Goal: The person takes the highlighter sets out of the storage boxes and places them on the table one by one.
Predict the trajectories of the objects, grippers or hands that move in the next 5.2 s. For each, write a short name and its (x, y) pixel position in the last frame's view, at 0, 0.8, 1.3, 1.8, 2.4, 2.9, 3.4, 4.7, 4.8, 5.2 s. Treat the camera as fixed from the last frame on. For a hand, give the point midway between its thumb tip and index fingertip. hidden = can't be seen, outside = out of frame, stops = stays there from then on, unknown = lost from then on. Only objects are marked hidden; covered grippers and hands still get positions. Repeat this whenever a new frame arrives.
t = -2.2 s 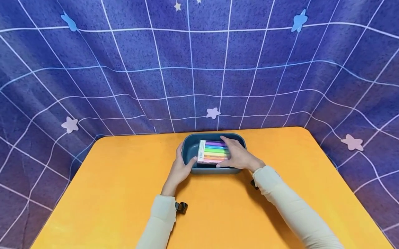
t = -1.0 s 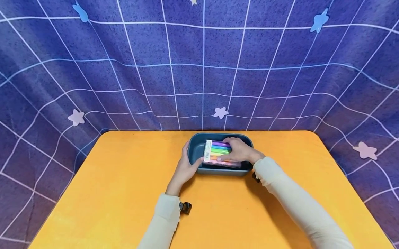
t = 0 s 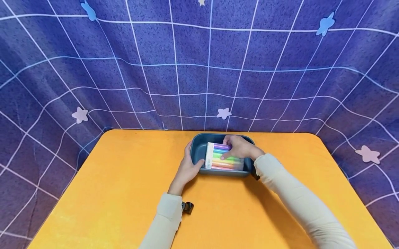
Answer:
right hand: (219, 153) (221, 157) (220, 156) (222, 156) (222, 154) (223, 148) (223, 145) (224, 146) stops

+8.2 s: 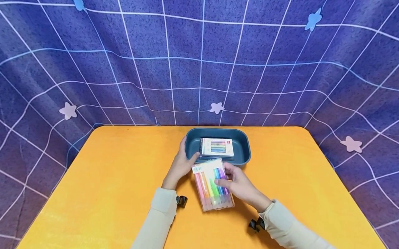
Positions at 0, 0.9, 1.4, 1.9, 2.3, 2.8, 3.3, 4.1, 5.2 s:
clear pack of neon rainbow highlighters: (213, 185) (209, 190) (208, 191) stops

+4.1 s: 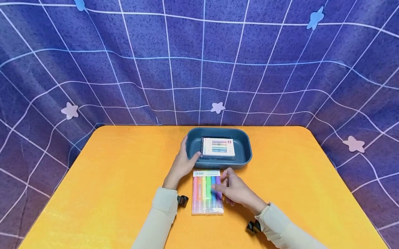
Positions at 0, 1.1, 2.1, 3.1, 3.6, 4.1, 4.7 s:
right hand: (213, 183) (214, 176) (213, 158) (214, 149) (213, 147) stops

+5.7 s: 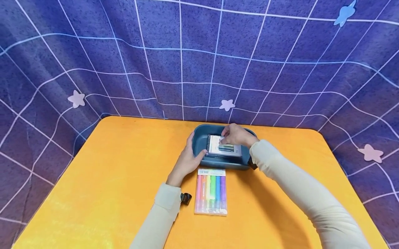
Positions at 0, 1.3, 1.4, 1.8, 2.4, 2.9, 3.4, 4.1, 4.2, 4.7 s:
white box of pastel highlighters: (224, 146) (225, 154) (225, 155) (225, 154) (227, 153) (228, 151) (228, 151) (231, 149) (232, 148) (233, 145)
right hand: (217, 140) (215, 151) (216, 152) (217, 151) (216, 149) (221, 148) (221, 147) (225, 143) (225, 142) (226, 139)

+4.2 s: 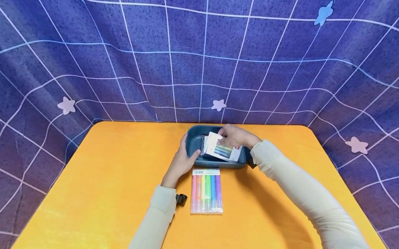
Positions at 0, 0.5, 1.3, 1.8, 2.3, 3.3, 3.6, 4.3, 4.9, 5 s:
white box of pastel highlighters: (224, 147) (225, 144) (226, 141) (229, 141) (235, 144) (238, 152) (240, 156) (245, 168) (244, 177) (244, 178)
right hand: (217, 142) (217, 139) (218, 135) (221, 134) (229, 137) (233, 145) (236, 149) (241, 158) (240, 166) (240, 167)

